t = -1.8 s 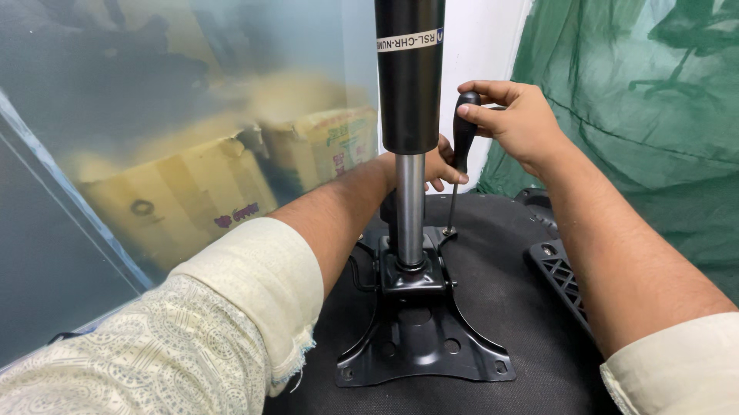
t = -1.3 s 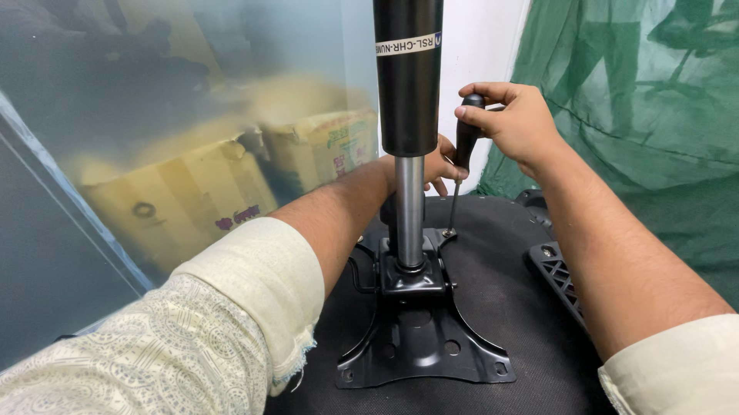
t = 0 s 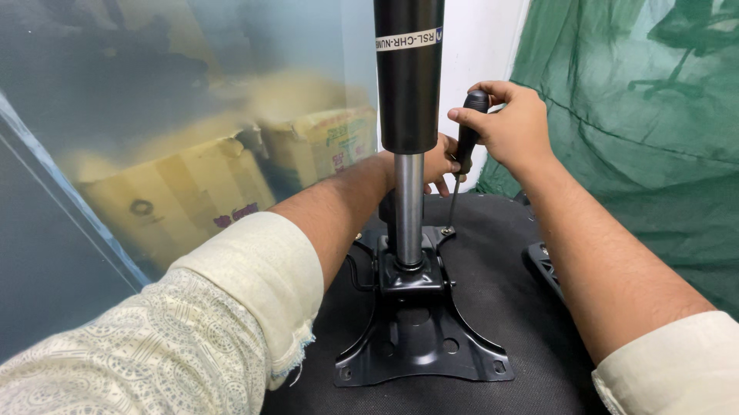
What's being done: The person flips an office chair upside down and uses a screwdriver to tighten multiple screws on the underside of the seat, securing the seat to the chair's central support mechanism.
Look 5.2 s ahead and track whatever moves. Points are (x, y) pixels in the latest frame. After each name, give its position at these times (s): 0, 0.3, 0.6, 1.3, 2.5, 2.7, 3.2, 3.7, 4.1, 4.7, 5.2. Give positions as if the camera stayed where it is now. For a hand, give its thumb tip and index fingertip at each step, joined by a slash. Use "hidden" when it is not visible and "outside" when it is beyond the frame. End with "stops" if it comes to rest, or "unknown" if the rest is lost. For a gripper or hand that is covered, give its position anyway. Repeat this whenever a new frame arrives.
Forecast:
left hand: (460, 165)/(467, 164) (457, 165)/(469, 167) (460, 166)/(465, 163) (467, 172)/(466, 165) (475, 168)/(478, 160) (476, 164)/(478, 161) (478, 169)/(465, 164) (476, 162)/(472, 162) (477, 167)/(464, 158) stops
right hand: (455, 114)/(472, 98) (449, 113)/(470, 95) (460, 118)/(456, 98) (456, 115)/(464, 95) (461, 114)/(468, 97) (466, 115)/(467, 94) (464, 110)/(467, 94) (462, 113)/(466, 88) (465, 110)/(463, 83) (468, 111)/(463, 86) (465, 106)/(461, 89)

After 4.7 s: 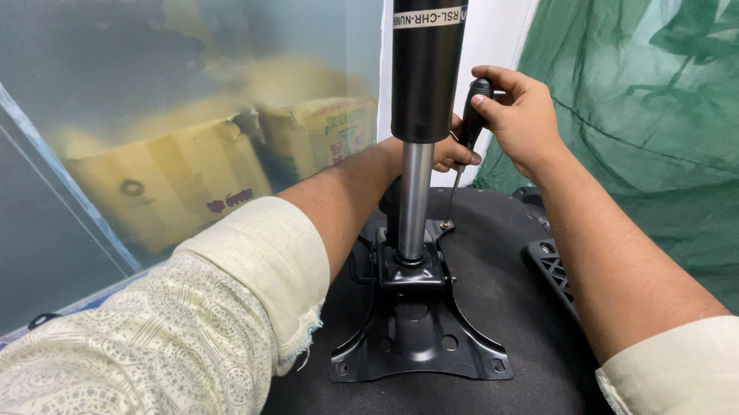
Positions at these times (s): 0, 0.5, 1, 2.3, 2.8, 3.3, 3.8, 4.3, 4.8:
right hand: (477, 100)/(473, 74) (474, 94)/(471, 77) (473, 96)/(468, 81) (474, 91)/(470, 78) (466, 93)/(462, 85) (468, 91)/(465, 78) (473, 93)/(469, 81) (473, 91)/(462, 85) (472, 89)/(469, 79)

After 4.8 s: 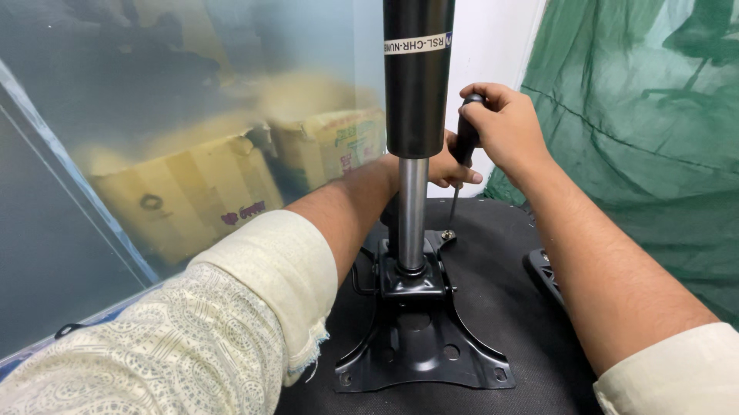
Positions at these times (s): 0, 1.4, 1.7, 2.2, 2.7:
left hand: (478, 176)/(464, 168) (463, 170)/(461, 164) (457, 138)/(456, 132) (474, 156)/(455, 149) (478, 172)/(459, 163)

